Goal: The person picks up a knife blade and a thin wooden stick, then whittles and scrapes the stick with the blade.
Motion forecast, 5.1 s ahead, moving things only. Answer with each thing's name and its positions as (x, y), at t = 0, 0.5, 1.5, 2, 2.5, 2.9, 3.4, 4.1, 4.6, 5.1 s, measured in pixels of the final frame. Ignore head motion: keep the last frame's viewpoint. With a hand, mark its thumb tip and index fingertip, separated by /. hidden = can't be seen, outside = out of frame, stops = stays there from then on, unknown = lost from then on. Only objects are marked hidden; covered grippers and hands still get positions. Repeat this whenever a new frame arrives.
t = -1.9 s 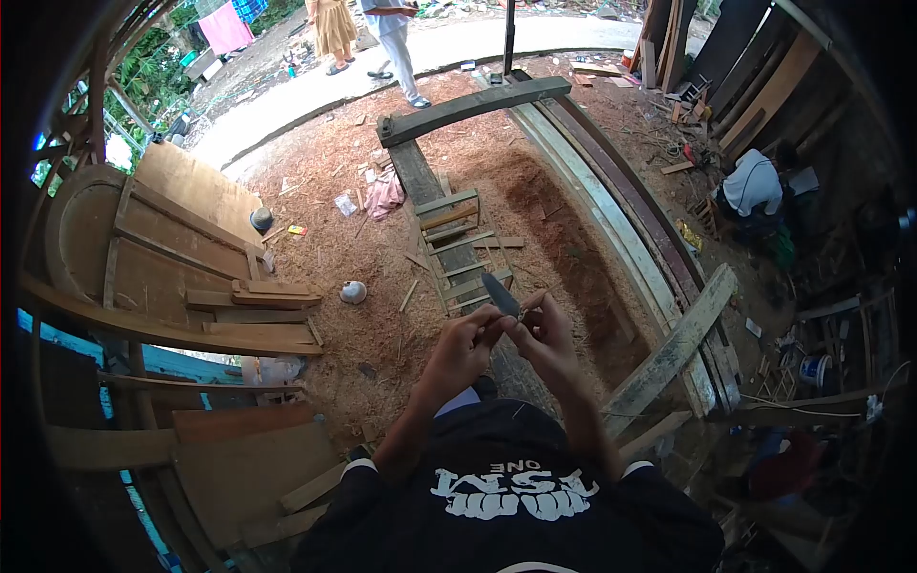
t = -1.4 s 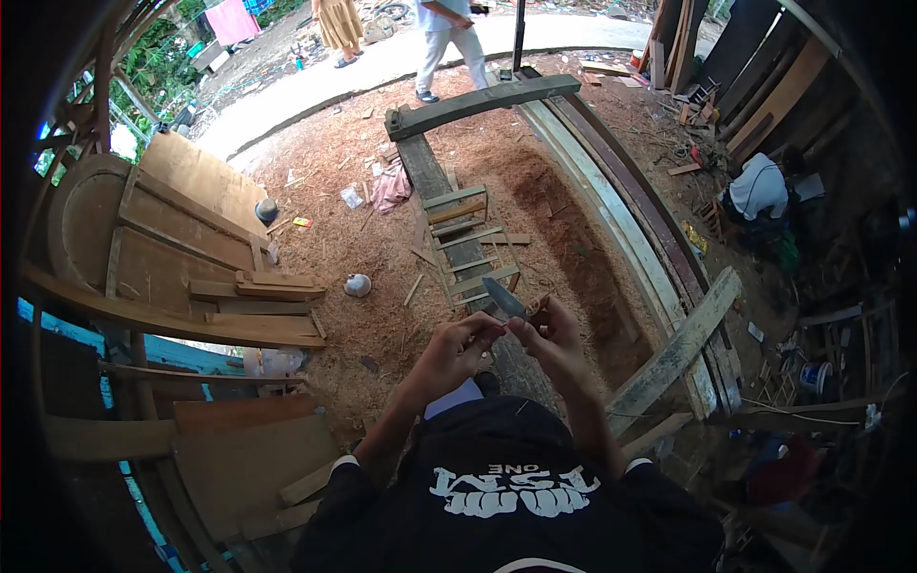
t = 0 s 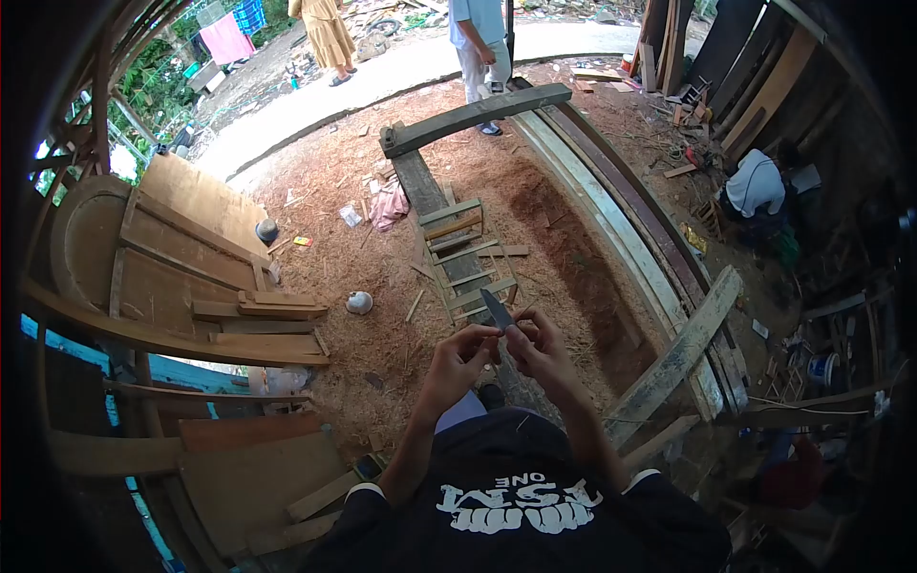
knife with dark blade: (503, 317) (526, 323) (444, 405) (475, 436) (603, 370) (613, 345) (577, 326) (576, 320) (595, 297) (587, 320)
thin wooden stick: hidden hidden (450, 409) (477, 444) (590, 386) (581, 362) (571, 335) (593, 315) (611, 295) (605, 315)
left hand: (492, 343)/(500, 336) (504, 356)/(511, 348) (446, 413)/(457, 411) (472, 450)/(475, 443) (577, 397)/(583, 394) (584, 369)/(585, 364) (549, 350)/(562, 334) (552, 347)/(558, 340) (557, 331)/(562, 329) (570, 343)/(576, 338)
right hand: (511, 327)/(512, 323) (531, 333)/(533, 331) (450, 415)/(460, 408) (484, 444)/(488, 436) (604, 383)/(606, 381) (624, 340)/(623, 343) (578, 332)/(577, 329) (579, 324)/(579, 322) (597, 306)/(600, 305) (594, 330)/(595, 326)

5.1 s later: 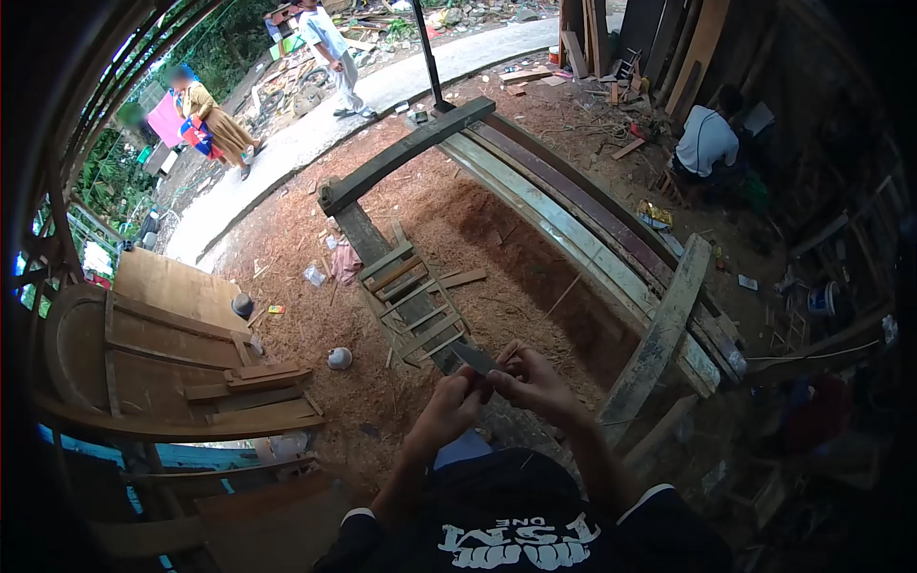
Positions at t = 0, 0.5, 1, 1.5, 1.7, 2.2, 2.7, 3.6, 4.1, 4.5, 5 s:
knife with dark blade: (486, 364) (473, 383) (514, 362) (521, 370) (523, 376) (573, 343) (555, 359) (551, 387) (529, 394) (541, 389) (537, 384)
thin wooden stick: (510, 352) (505, 370) (521, 365) (534, 375) (538, 377) (522, 359) (529, 344) (529, 365) (512, 375) (507, 376) (503, 377)
left hand: (481, 386)/(488, 379) (472, 405)/(477, 397) (474, 408)/(480, 405) (515, 394)/(521, 390) (517, 398)/(525, 389) (503, 382)/(511, 379) (518, 375)/(528, 369) (515, 390)/(527, 386) (501, 399)/(513, 392) (495, 400)/(505, 394) (492, 399)/(505, 392)
right hand: (492, 374)/(500, 366) (483, 389)/(493, 381) (517, 369)/(528, 363) (522, 381)/(535, 375) (525, 387)/(538, 379) (572, 354)/(580, 353) (545, 374)/(556, 359) (570, 373)/(538, 388) (541, 384)/(523, 386) (512, 399)/(516, 397) (516, 391)/(509, 393)

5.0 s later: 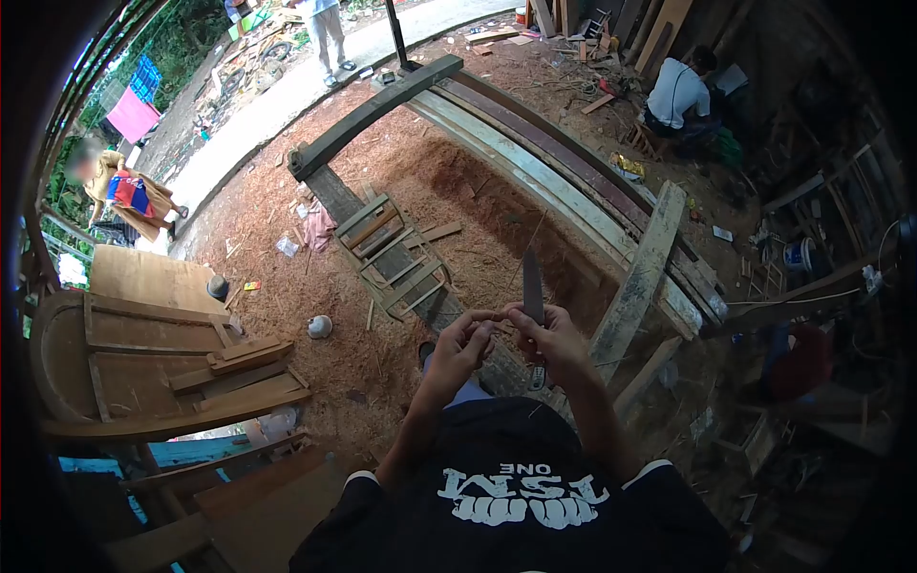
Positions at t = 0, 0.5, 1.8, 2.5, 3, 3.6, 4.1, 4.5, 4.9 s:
knife with dark blade: (533, 304) (537, 300) (520, 312) (538, 287) (530, 281) (515, 286) (538, 278) (556, 268) (511, 320)
thin wooden stick: (497, 301) (496, 300) (500, 312) (494, 312) (491, 319) (478, 319) (484, 311) (484, 312) (492, 325)
left hand: (489, 325)/(501, 318) (490, 321)/(500, 315) (487, 325)/(500, 324) (482, 334)/(496, 315) (477, 340)/(490, 325) (492, 310)/(503, 296) (489, 313)/(501, 292) (484, 318)/(499, 298) (495, 321)/(510, 305)
right hand: (513, 313)/(505, 316) (511, 311)/(506, 310) (513, 322)/(524, 301) (526, 301)/(538, 281) (523, 291)/(537, 272) (509, 300)/(518, 277) (528, 292)/(539, 271) (554, 282)/(564, 266) (508, 335)/(518, 314)

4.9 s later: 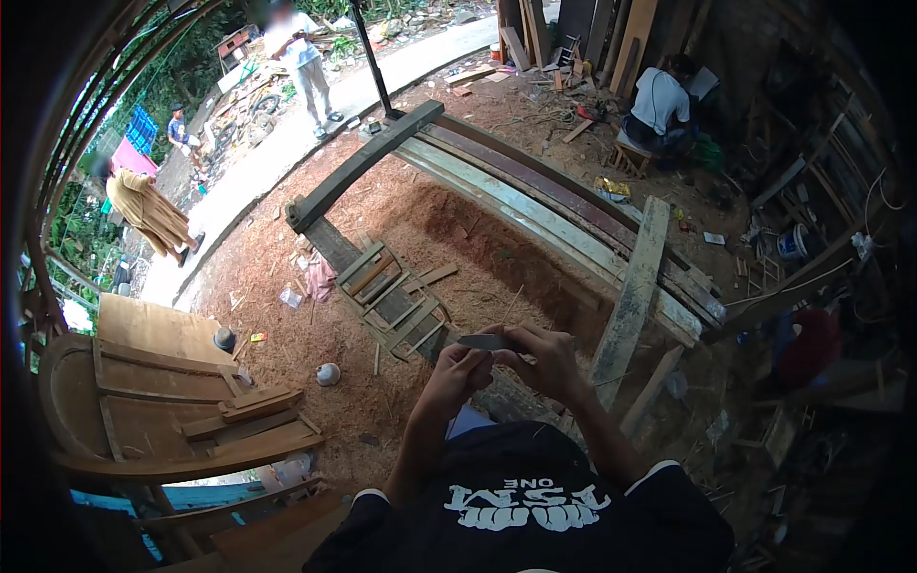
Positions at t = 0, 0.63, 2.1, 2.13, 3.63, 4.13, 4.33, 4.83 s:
knife with dark blade: (499, 342) (513, 337) (492, 332) (484, 346) (532, 305) (537, 291) (514, 320) (501, 338)
thin wooden stick: (483, 350) (484, 352) (465, 350) (465, 357) (489, 336) (492, 327) (487, 333) (486, 349)
right hand: (497, 356)/(505, 337) (508, 349)/(520, 331) (494, 339)/(502, 324) (484, 355)/(490, 337) (520, 318)/(531, 305) (524, 309)/(535, 298) (510, 329)/(520, 315) (509, 332)/(518, 320)

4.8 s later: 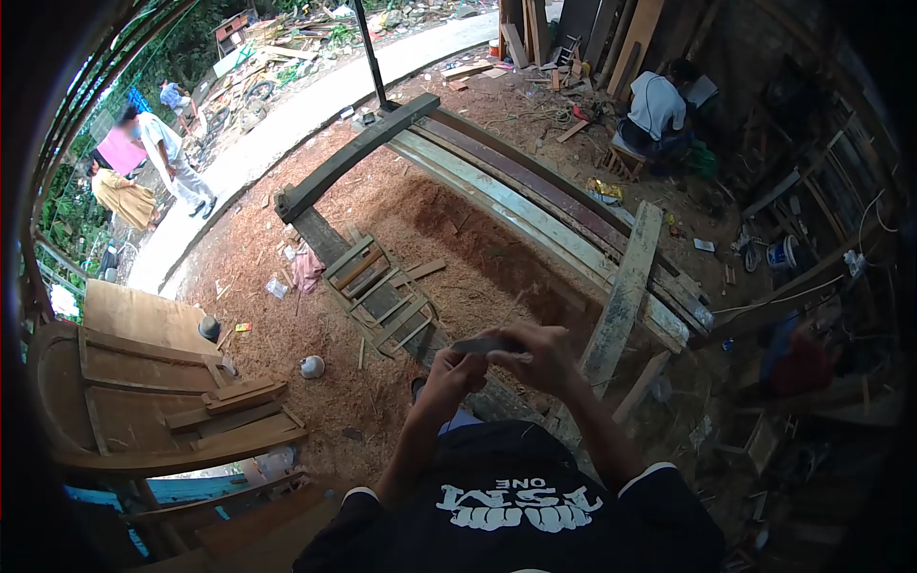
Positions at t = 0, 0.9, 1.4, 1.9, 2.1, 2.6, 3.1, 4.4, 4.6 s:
knife with dark blade: (494, 344) (522, 313) (482, 356) (483, 359) (510, 330) (526, 329) (475, 368) (519, 297) (497, 329)
thin wooden stick: (479, 354) (468, 342) (465, 363) (463, 369) (468, 356) (464, 355) (459, 376) (445, 365) (449, 356)
left hand: (482, 346)/(493, 336) (464, 353)/(475, 339) (470, 360)/(482, 342) (476, 367)/(484, 345) (471, 368)/(482, 346) (461, 362)/(472, 344) (465, 370)/(476, 352) (444, 373)/(454, 355) (447, 359)/(457, 344)
right hand: (503, 338)/(511, 326) (520, 322)/(529, 315) (476, 369)/(487, 347) (479, 371)/(492, 346) (503, 337)/(518, 320) (516, 339)/(529, 327) (469, 382)/(481, 361) (515, 307)/(529, 294) (488, 341)/(499, 328)

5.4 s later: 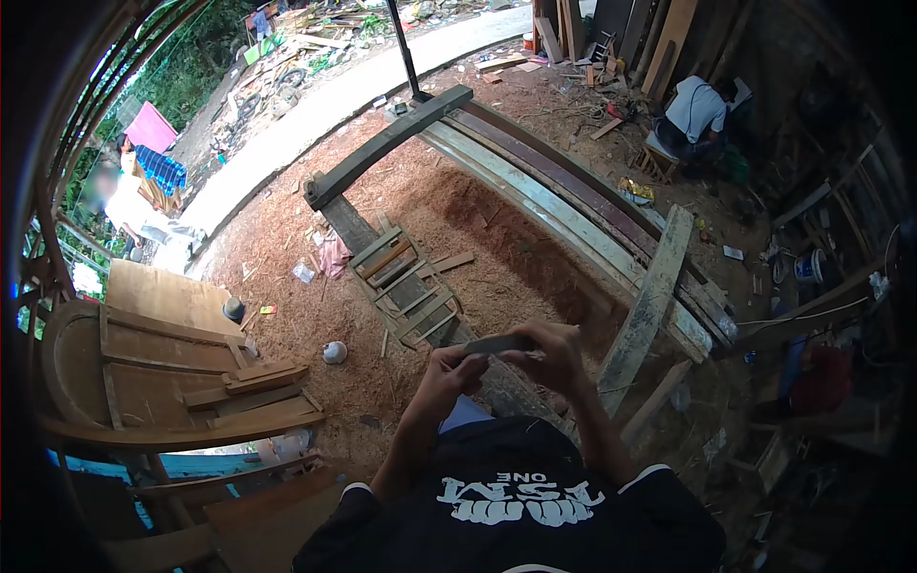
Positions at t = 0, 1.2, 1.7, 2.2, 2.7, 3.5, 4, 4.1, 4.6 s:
knife with dark blade: (507, 342) (513, 337) (510, 346) (485, 360) (486, 366) (585, 293) (487, 360) (484, 362) (480, 370)
thin wooden stick: (479, 354) (469, 365) (462, 366) (468, 374) (471, 380) (441, 362) (466, 373) (466, 374) (461, 383)
left hand: (482, 357)/(496, 343) (468, 369)/(483, 349) (462, 369)/(473, 354) (469, 376)/(476, 376) (477, 377)/(485, 382) (441, 371)/(451, 350) (464, 371)/(481, 353) (463, 373)/(479, 356) (459, 381)/(478, 359)
right hand: (505, 345)/(520, 328) (509, 341)/(526, 326) (500, 357)/(514, 341) (480, 376)/(494, 350) (482, 379)/(493, 355) (576, 300)/(592, 296) (478, 371)/(494, 351) (475, 375)/(492, 355) (475, 384)/(492, 360)

